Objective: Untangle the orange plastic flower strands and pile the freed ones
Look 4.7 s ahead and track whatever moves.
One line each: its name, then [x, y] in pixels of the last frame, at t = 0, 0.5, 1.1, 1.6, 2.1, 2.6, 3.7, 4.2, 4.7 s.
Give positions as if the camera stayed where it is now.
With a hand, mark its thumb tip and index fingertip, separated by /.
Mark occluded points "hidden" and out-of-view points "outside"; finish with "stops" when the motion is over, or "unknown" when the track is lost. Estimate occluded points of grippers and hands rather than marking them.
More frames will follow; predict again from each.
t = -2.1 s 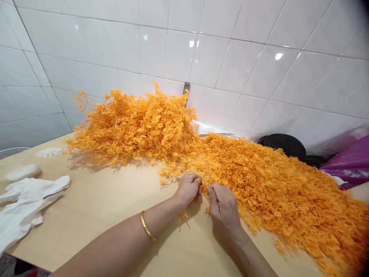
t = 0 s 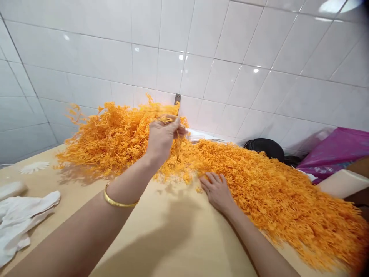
branching orange plastic flower strand: [176, 150] [192, 195] [191, 205] [197, 214] [194, 202] [193, 202] [196, 206] [188, 201] [188, 205]
left hand: [185, 122]/[183, 126] [187, 193]/[186, 201] [189, 227]/[195, 228] [196, 194]/[197, 194] [197, 188]/[197, 185] [191, 178]/[200, 186] [202, 187]/[193, 196] [192, 178]/[188, 188] [193, 180]/[189, 189]
right hand: [204, 185]/[200, 180] [215, 176]/[209, 171] [207, 194]/[203, 194] [203, 201]/[197, 196] [204, 194]/[204, 193] [195, 197]/[190, 190] [210, 187]/[208, 192] [214, 185]/[213, 193] [194, 200]/[199, 208]

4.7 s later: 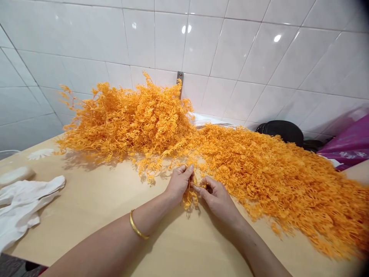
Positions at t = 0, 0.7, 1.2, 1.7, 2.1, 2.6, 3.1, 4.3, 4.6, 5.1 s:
branching orange plastic flower strand: [190, 191] [188, 189] [192, 189] [203, 190] [197, 189] [195, 181] [198, 183] [198, 184] [196, 185] [192, 178]
left hand: [196, 165]/[192, 175] [195, 164]/[194, 174] [200, 166]/[195, 177] [208, 183]/[203, 184] [203, 179]/[199, 178] [199, 172]/[192, 172] [203, 172]/[202, 180] [202, 178]/[200, 176] [203, 176]/[202, 175] [192, 169]/[191, 168]
right hand: [196, 186]/[203, 194] [209, 179]/[206, 173] [195, 188]/[191, 180] [207, 177]/[207, 182] [226, 168]/[226, 169] [202, 182]/[203, 175] [206, 178]/[202, 180] [204, 183]/[202, 188] [203, 188]/[207, 196] [202, 184]/[203, 181]

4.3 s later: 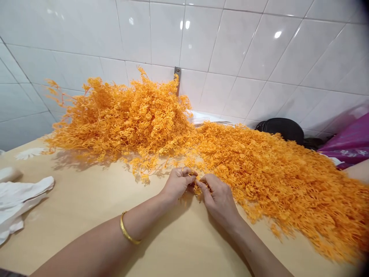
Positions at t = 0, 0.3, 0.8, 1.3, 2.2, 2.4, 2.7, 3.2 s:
branching orange plastic flower strand: [194, 185] [193, 186] [188, 178] [186, 177] [166, 197] [157, 198] [160, 199] [166, 221]
left hand: [199, 178]/[197, 177] [199, 176]/[199, 175] [189, 169]/[187, 168] [188, 169]/[187, 168] [159, 198]/[160, 201] [129, 195]/[131, 199] [139, 204]/[140, 208] [162, 192]/[163, 197]
right hand: [201, 183]/[199, 189] [200, 189]/[203, 198] [198, 185]/[200, 182] [201, 192]/[202, 198] [185, 203]/[184, 194] [184, 209]/[182, 199] [190, 217]/[180, 208] [175, 256]/[162, 253]

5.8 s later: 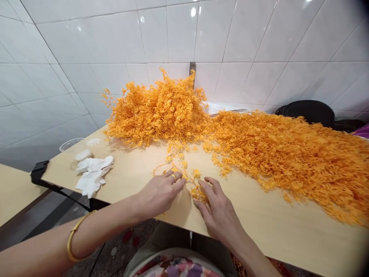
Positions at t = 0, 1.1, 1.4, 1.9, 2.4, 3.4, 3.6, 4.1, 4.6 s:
branching orange plastic flower strand: [187, 179] [212, 159] [217, 156] [219, 160] [215, 166] [210, 164] [212, 163] [209, 161] [217, 168]
right hand: [201, 200]/[198, 183] [215, 165]/[214, 156] [226, 138]/[224, 138] [226, 139]/[228, 147] [260, 132]/[259, 137] unknown

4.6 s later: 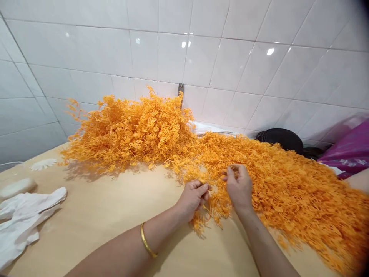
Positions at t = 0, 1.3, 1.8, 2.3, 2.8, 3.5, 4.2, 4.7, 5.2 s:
branching orange plastic flower strand: [204, 205] [201, 194] [204, 197] [210, 206] [206, 194] [202, 193] [200, 191] [197, 178] [186, 202]
left hand: [208, 184]/[207, 189] [186, 165]/[200, 175] [208, 188]/[208, 184] [211, 195]/[207, 193] [204, 181]/[198, 185] [202, 179]/[196, 182] [195, 175]/[194, 177] [188, 165]/[187, 168] [170, 173]/[173, 179]
right hand: [232, 166]/[230, 167] [204, 183]/[200, 176] [207, 178]/[204, 175] [239, 164]/[242, 174] [206, 184]/[209, 189] [228, 167]/[228, 177] [201, 187]/[202, 189] [222, 170]/[221, 176] [225, 175]/[231, 168]

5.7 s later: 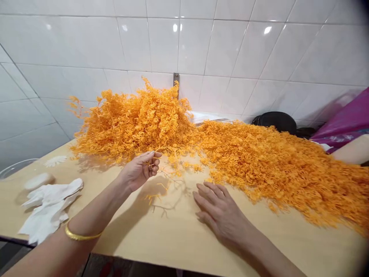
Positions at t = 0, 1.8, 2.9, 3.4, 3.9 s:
branching orange plastic flower strand: [163, 175] [174, 191] [175, 190] [195, 193] [193, 196]
left hand: [155, 155]/[159, 156] [176, 162]/[166, 174] [164, 167]/[165, 170] [193, 169]/[191, 172] [198, 167]/[202, 175]
right hand: [202, 206]/[194, 191] [187, 184]/[187, 189] [203, 162]/[202, 160] [193, 166]/[190, 170] [204, 157]/[205, 167]

